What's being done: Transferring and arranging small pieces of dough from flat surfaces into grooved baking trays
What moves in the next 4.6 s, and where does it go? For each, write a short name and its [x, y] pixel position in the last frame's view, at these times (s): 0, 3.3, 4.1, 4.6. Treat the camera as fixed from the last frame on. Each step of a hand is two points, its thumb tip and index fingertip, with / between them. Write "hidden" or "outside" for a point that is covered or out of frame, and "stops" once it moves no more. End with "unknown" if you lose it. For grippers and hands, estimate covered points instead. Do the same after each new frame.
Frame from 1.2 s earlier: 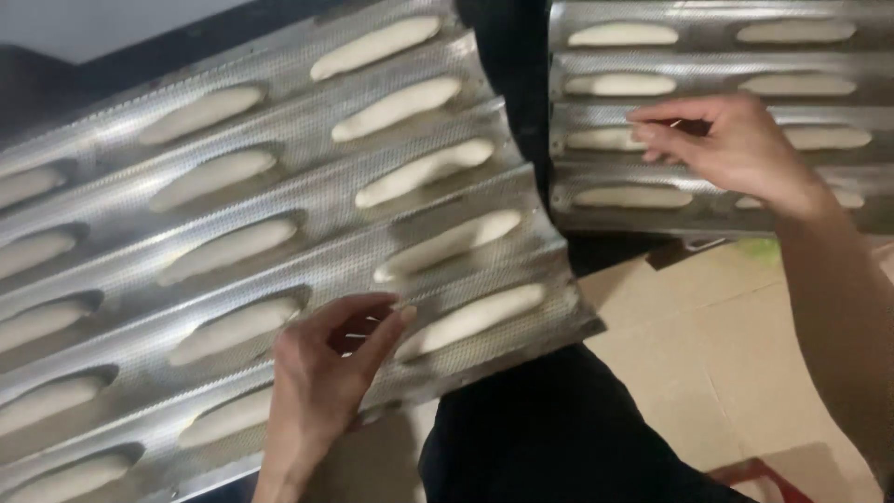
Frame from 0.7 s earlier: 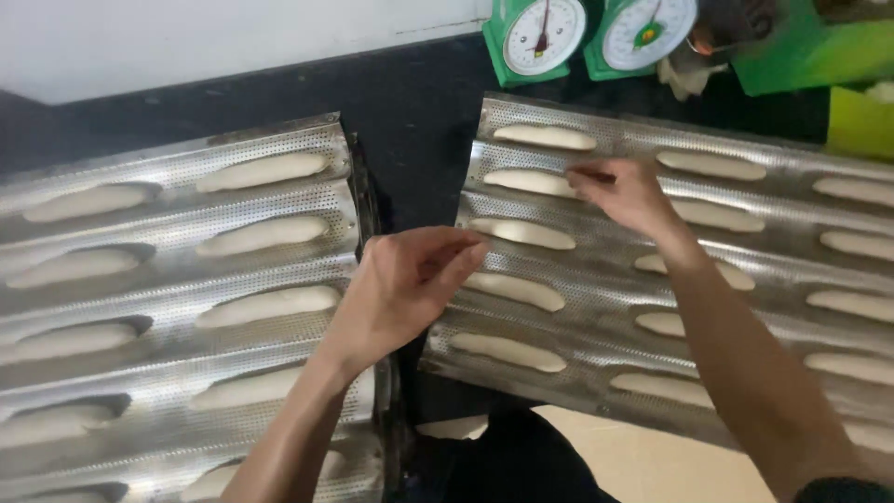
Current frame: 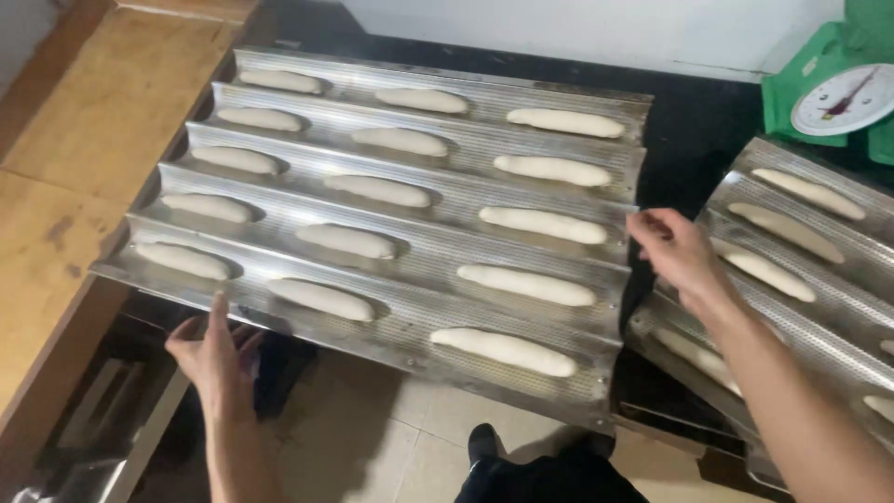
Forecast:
left hand: [217, 293]/[199, 319] [613, 400]/[611, 410] [201, 205]/[223, 193] [161, 101]/[177, 105]
right hand: [630, 217]/[630, 223] outside [305, 146]/[308, 136] [253, 99]/[253, 90]

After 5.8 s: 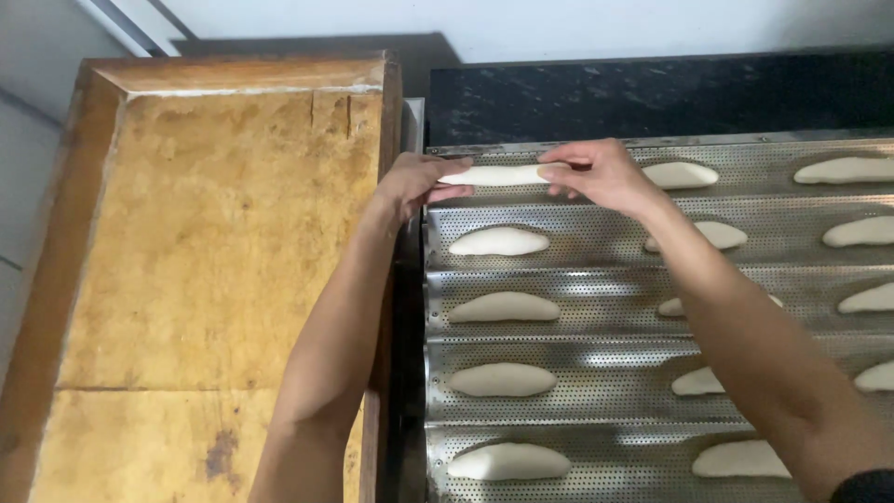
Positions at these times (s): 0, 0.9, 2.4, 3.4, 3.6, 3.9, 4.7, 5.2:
oblong dough piece: [499, 242] [476, 242] [503, 237] stops
oblong dough piece: [503, 307] [503, 307] [503, 307] [510, 286] [510, 296] stops
oblong dough piece: [501, 380] [501, 380] [501, 380] [501, 380] [501, 380] [501, 380] [499, 375] [514, 367]
left hand: [474, 162]/[463, 169] [469, 206]/[466, 214] [453, 243]/[458, 231] [510, 288]/[499, 264] [479, 302]/[471, 281] [461, 301]/[453, 290] [491, 367]/[498, 372] [497, 388]/[503, 344]
right hand: [548, 180]/[542, 159] [463, 252]/[461, 239] [556, 245]/[550, 227] [533, 301]/[516, 267] [554, 309]/[544, 288] [560, 313]/[558, 295] [481, 392]/[487, 369] [543, 389]/[524, 347]

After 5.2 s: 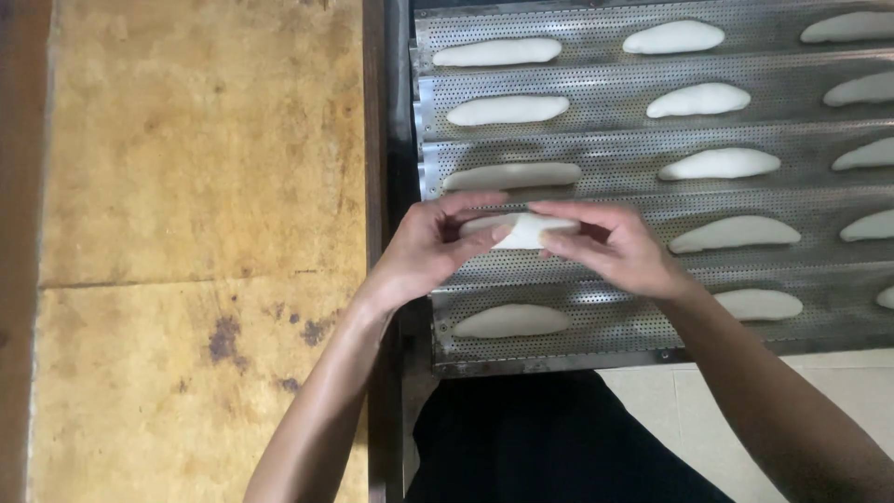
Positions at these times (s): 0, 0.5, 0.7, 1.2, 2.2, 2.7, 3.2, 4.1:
oblong dough piece: [511, 321] [511, 321] [511, 321] [511, 321] [535, 309] [530, 322] [544, 320] [544, 320]
left hand: [507, 237]/[510, 199] [460, 253]/[457, 241] [463, 257]/[466, 249] [466, 271]/[470, 265] [507, 320]/[500, 300] [473, 328]/[467, 317] [491, 314]/[479, 310] [716, 27]/[678, 22]
right hand: [550, 250]/[529, 211] [580, 247]/[580, 229] [581, 247]/[579, 229] [515, 313]/[502, 299] [582, 317]/[570, 289] [591, 328]/[591, 306] [631, 306]/[614, 284] [707, 52]/[695, 24]

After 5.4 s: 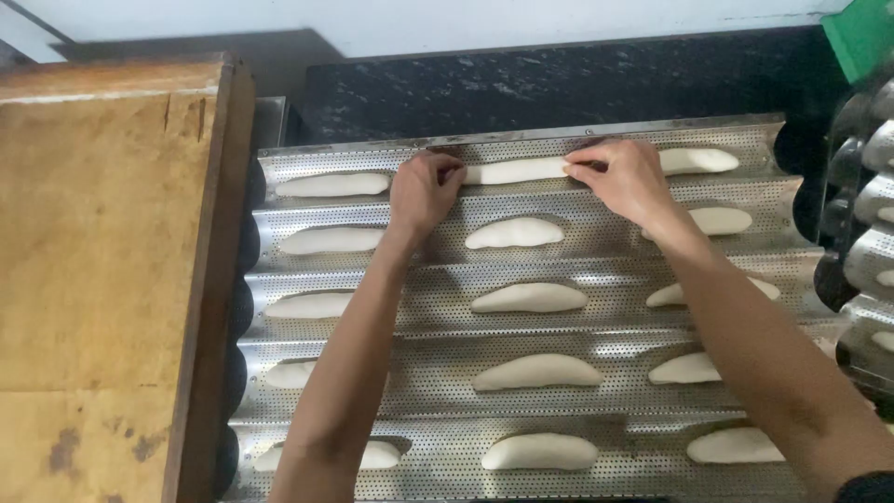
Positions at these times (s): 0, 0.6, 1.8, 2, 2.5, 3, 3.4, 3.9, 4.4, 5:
oblong dough piece: [514, 233] [494, 225] [512, 229] stops
oblong dough piece: [529, 298] [529, 298] [529, 298] [529, 298] [501, 301] [534, 293] [522, 286] [521, 296] stops
oblong dough piece: [536, 372] [536, 372] [536, 372] [536, 372] [536, 372] [536, 372] [536, 372] [536, 372] [506, 377] [536, 358]
left hand: [464, 172]/[462, 166] [491, 206]/[496, 228] [454, 233]/[447, 223] [466, 238]/[468, 230] [486, 274]/[490, 278] [540, 305]/[528, 288] [489, 289]/[484, 269] [470, 303]/[448, 292] [492, 366]/[496, 359] [533, 387]/[524, 331]
right hand: [570, 171]/[565, 158] [488, 244]/[482, 226] [572, 231]/[570, 213] [570, 232]/[566, 217] [493, 317]/[490, 303] [547, 317]/[546, 287] [577, 298]/[567, 271] [577, 303]/[571, 286] [504, 389]/[496, 373] [575, 392]/[560, 349]

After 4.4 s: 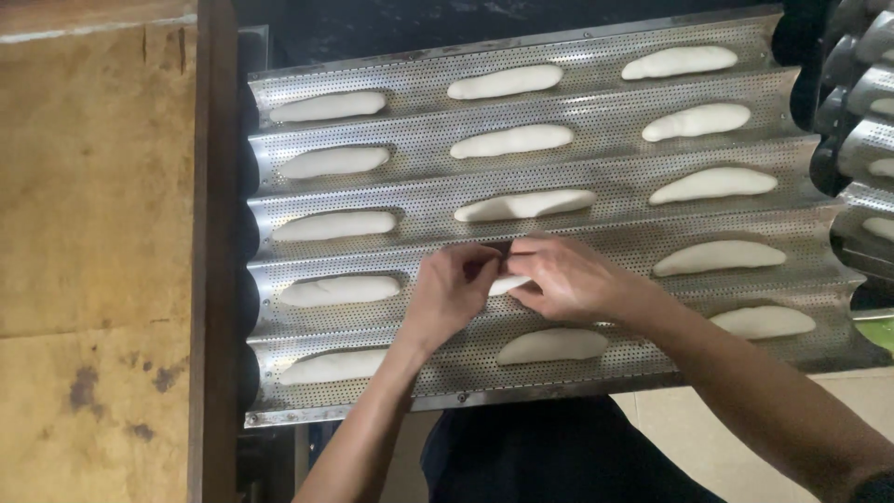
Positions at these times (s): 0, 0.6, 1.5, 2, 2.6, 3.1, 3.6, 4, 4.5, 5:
oblong dough piece: [517, 282] [546, 257] [527, 269] [537, 272] stops
oblong dough piece: [679, 63] [679, 63] [679, 63] [679, 63] [679, 63] [679, 63] [679, 63] [679, 63] [667, 60] outside
left hand: [504, 264]/[508, 261] [547, 272]/[536, 224] [487, 291]/[467, 275] [542, 326]/[546, 357] [516, 350]/[518, 326] [478, 358]/[469, 345] [482, 352]/[483, 337] [626, 170]/[613, 171] [677, 11]/[655, 52] outside
right hand: [516, 292]/[507, 279] [586, 283]/[569, 247] [582, 310]/[576, 285] [550, 367]/[537, 342] [601, 354]/[587, 318] [601, 348]/[601, 329] [618, 343]/[613, 321] [694, 138]/[685, 120] [671, 73]/[670, 55] [774, 2]/outside

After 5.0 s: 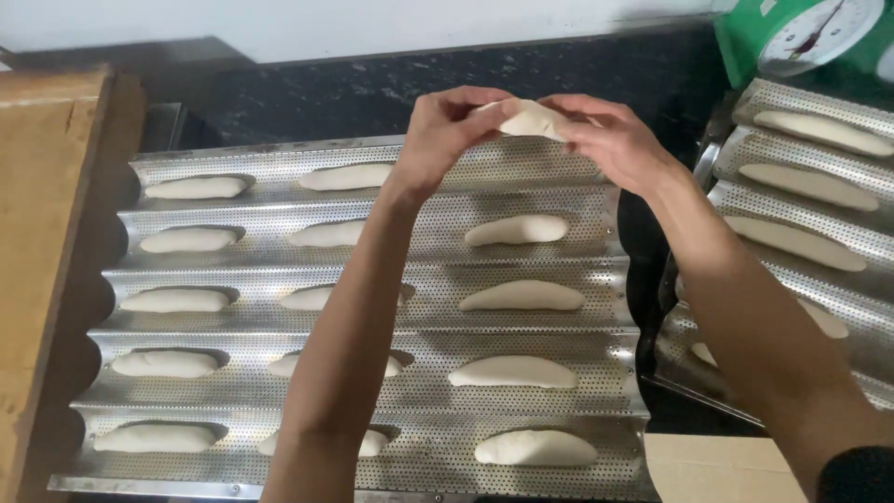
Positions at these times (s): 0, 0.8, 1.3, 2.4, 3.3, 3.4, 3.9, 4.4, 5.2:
oblong dough piece: [527, 119] [525, 164] stops
oblong dough piece: [517, 231] [517, 231] [497, 227] [529, 221] [519, 230] stops
oblong dough piece: [521, 296] [521, 296] [521, 296] [521, 296] [521, 296] [521, 296] [531, 294] [541, 285] [533, 293]
left hand: [520, 109]/[512, 95] [471, 169]/[470, 161] [492, 199]/[494, 206] [483, 216]/[484, 196] [463, 249]/[467, 242] [467, 270]/[470, 265] [530, 307]/[521, 286] [495, 293]/[495, 272] [475, 296]/[464, 283]
right hand: [554, 129]/[545, 101] [572, 164]/[571, 147] [487, 241]/[486, 228] [592, 224]/[584, 200] [527, 273]/[519, 259] [493, 304]/[488, 291] [538, 318]/[537, 284] [586, 296]/[573, 267] [580, 316]/[577, 289]

